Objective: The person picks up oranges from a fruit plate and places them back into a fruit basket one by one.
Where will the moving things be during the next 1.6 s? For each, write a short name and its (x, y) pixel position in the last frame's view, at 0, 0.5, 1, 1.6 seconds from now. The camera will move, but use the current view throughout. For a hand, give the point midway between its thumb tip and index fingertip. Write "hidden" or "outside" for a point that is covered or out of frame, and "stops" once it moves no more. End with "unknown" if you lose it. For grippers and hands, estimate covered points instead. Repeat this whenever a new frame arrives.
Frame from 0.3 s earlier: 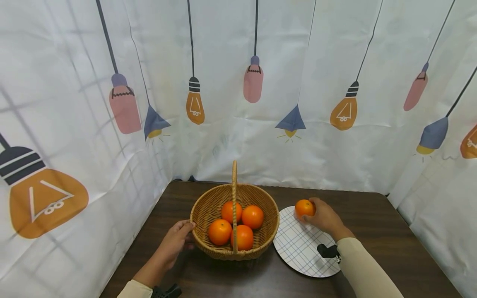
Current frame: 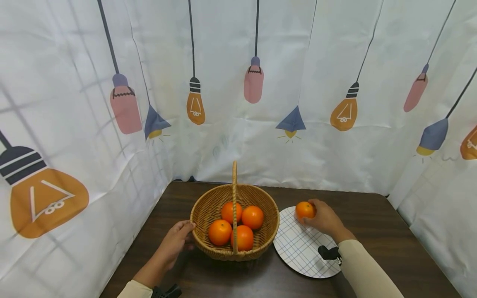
orange: (305, 212) (301, 206) (297, 204) (285, 203)
right hand: (301, 212) (297, 208) (292, 205) (280, 204)

